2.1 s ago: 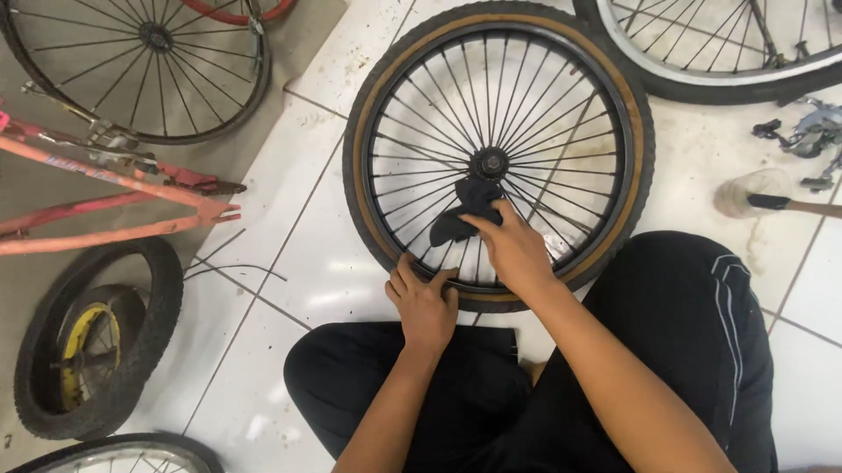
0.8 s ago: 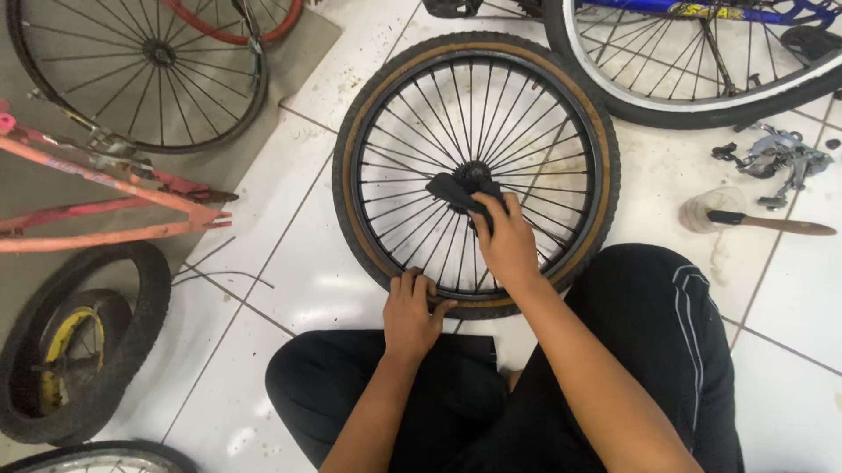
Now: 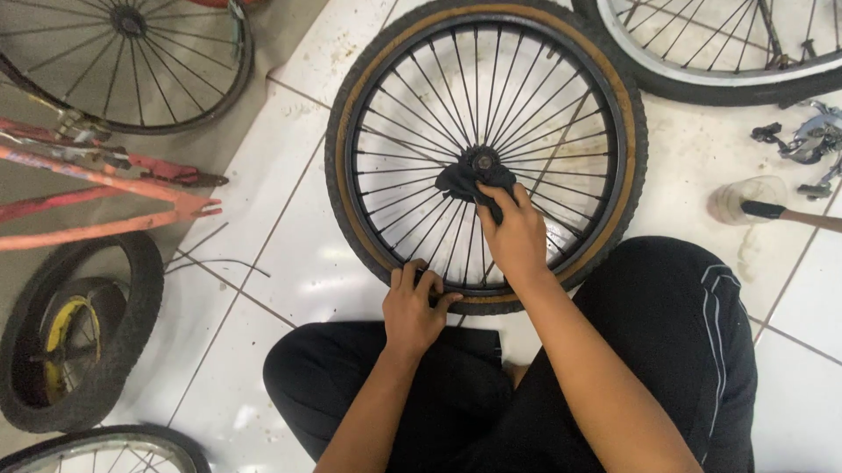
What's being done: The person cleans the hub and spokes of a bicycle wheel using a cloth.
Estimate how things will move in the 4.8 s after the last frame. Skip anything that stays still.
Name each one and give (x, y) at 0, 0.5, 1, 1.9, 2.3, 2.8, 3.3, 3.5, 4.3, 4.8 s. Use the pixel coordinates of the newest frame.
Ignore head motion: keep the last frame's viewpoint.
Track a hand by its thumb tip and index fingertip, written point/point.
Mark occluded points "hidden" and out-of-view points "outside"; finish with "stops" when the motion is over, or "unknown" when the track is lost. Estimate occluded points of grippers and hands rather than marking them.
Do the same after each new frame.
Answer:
black cloth: (474, 184) (481, 212) (484, 200) (474, 194) (481, 174) (494, 171) (489, 184) (481, 200) (474, 191) (475, 226)
right hand: (482, 204)/(481, 190) (482, 242)/(486, 229) (486, 222)/(480, 206) (474, 228)/(475, 219) (475, 206)/(482, 198) (486, 200)/(497, 200) (481, 210)/(496, 172) (479, 223)/(482, 202) (478, 214)/(468, 191) (478, 239)/(479, 221)

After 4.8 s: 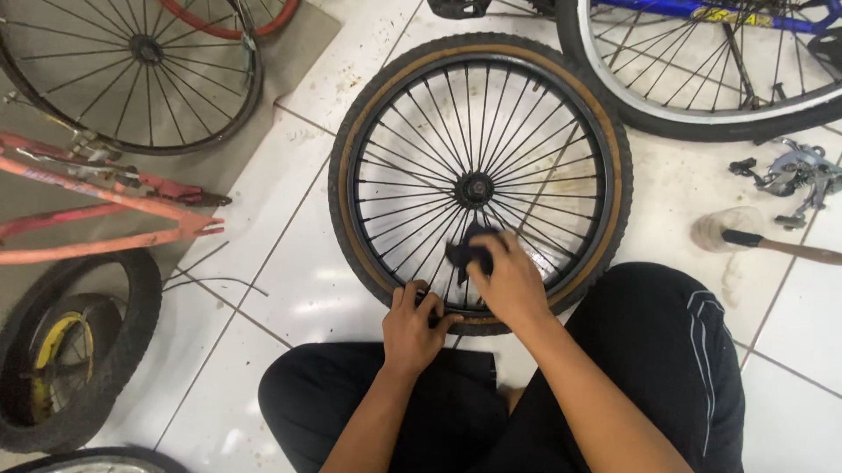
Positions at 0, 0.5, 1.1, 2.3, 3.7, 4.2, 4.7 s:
black cloth: (471, 251) (468, 293) (465, 272) (471, 235) (473, 210) (477, 205) (469, 226)
right hand: (474, 263)/(475, 246) (476, 306)/(479, 292) (474, 280)/(467, 262) (492, 256)/(468, 238) (486, 225)/(467, 206) (485, 229)/(472, 216) (482, 244)/(468, 237)

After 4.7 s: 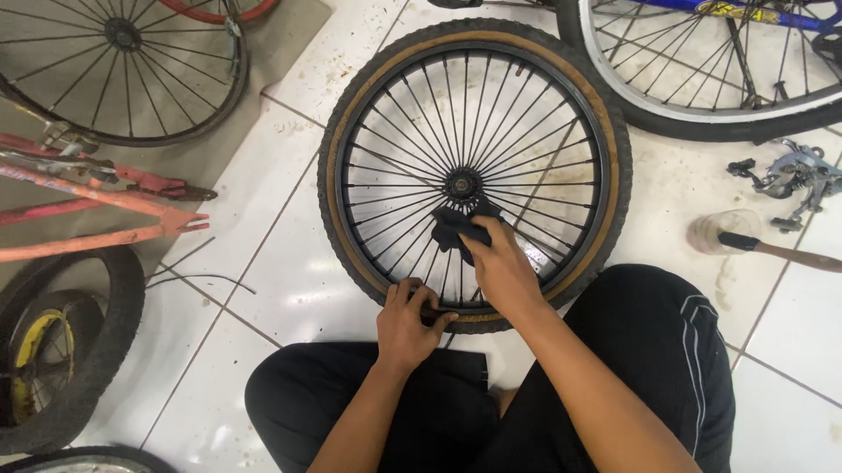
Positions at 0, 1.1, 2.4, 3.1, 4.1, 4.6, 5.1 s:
black cloth: (462, 227) (462, 290) (474, 243) (464, 215) (446, 267) (450, 280) (460, 252)
left hand: (455, 314)/(432, 310) (450, 315)/(431, 313) (405, 285)/(402, 269) (435, 303)/(424, 278) (420, 291)/(416, 267) (415, 292)/(422, 268) (422, 298)/(429, 272)
right hand: (474, 246)/(460, 238) (485, 301)/(465, 296) (486, 262)/(467, 245) (469, 243)/(452, 218) (461, 288)/(439, 278) (465, 290)/(446, 283) (466, 277)/(449, 262)

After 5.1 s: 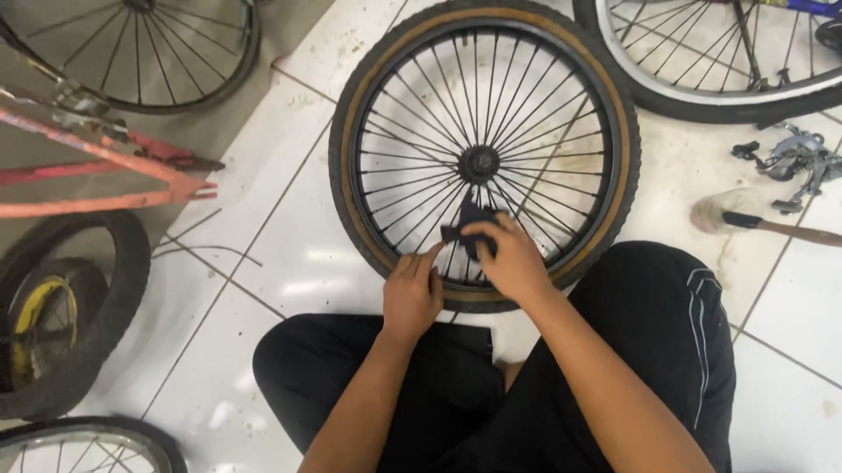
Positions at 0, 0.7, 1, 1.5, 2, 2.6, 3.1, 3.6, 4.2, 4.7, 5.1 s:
black cloth: (472, 225) (486, 202) (482, 196) (476, 190) (468, 230) (471, 253) (467, 258) (466, 231) (469, 219) (478, 214) (465, 244)
left hand: (433, 271)/(441, 245) (449, 266)/(424, 233) (453, 269)/(435, 232) (460, 272)/(460, 234) (433, 264)/(428, 225) (428, 268)/(441, 230) (428, 267)/(431, 224) stops
right hand: (478, 249)/(462, 235) (487, 221)/(475, 209) (486, 214)/(469, 196) (480, 216)/(459, 198) (478, 250)/(462, 237) (482, 265)/(467, 256) (477, 272)/(467, 266) (470, 247)/(462, 238) (478, 239)/(468, 228) (487, 235)/(472, 225) (478, 265)/(464, 257)

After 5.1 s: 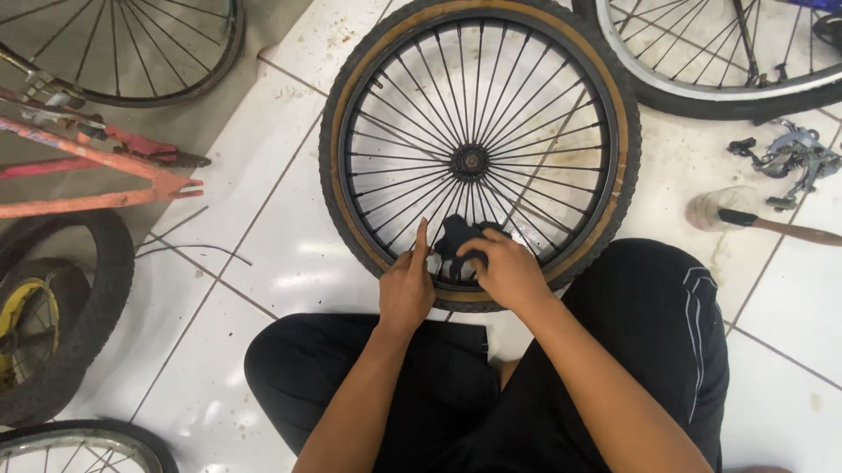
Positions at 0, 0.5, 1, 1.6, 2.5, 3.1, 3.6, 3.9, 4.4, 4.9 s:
black cloth: (460, 243) (458, 235) (464, 240) (463, 264) (451, 217) (446, 202) (462, 183) (450, 224) (458, 217) (459, 234)
left hand: (419, 263)/(423, 222) (420, 265)/(423, 223) (421, 265)/(423, 223) (410, 249)/(386, 212) (427, 261)/(426, 226) (401, 257)/(419, 240) (403, 257)/(418, 248) (407, 258)/(419, 257) (414, 259)/(425, 254) (420, 263)/(427, 245)
right hand: (474, 264)/(460, 257) (463, 255)/(456, 246) (475, 256)/(464, 250) (475, 279)/(469, 271) (453, 238)/(441, 229) (454, 221)/(437, 210) (459, 204)/(450, 192) (456, 245)/(444, 236) (454, 238)/(445, 224) (456, 242)/(455, 241)

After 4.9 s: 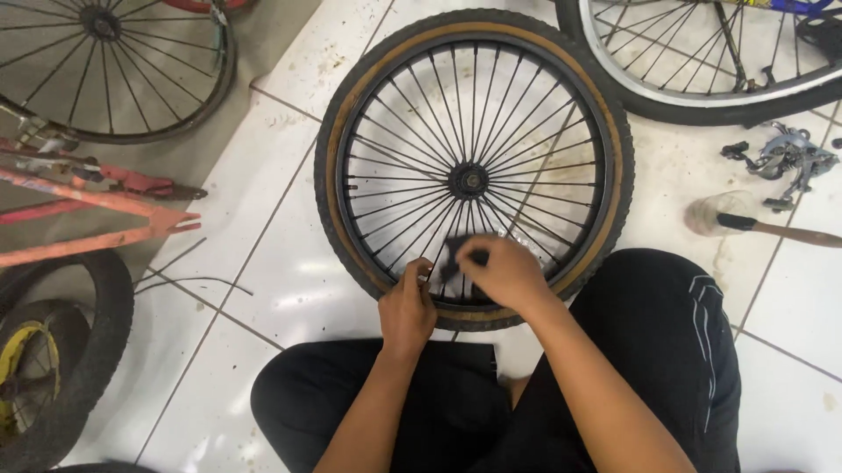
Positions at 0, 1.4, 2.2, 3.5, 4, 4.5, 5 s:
black cloth: (460, 255) (464, 227) (471, 254) (454, 214) (477, 275) (456, 239) (492, 260)
left hand: (422, 285)/(428, 266) (425, 284)/(429, 285) (414, 250)/(395, 228) (411, 251)/(406, 240) (395, 258)/(400, 249) (397, 261)/(403, 253) (412, 274)/(420, 266)
right hand: (458, 264)/(456, 261) (456, 233)/(460, 228) (468, 271)/(471, 270) (449, 230)/(447, 223) (440, 296)/(444, 293) (456, 260)/(447, 251) (457, 289)/(460, 286)

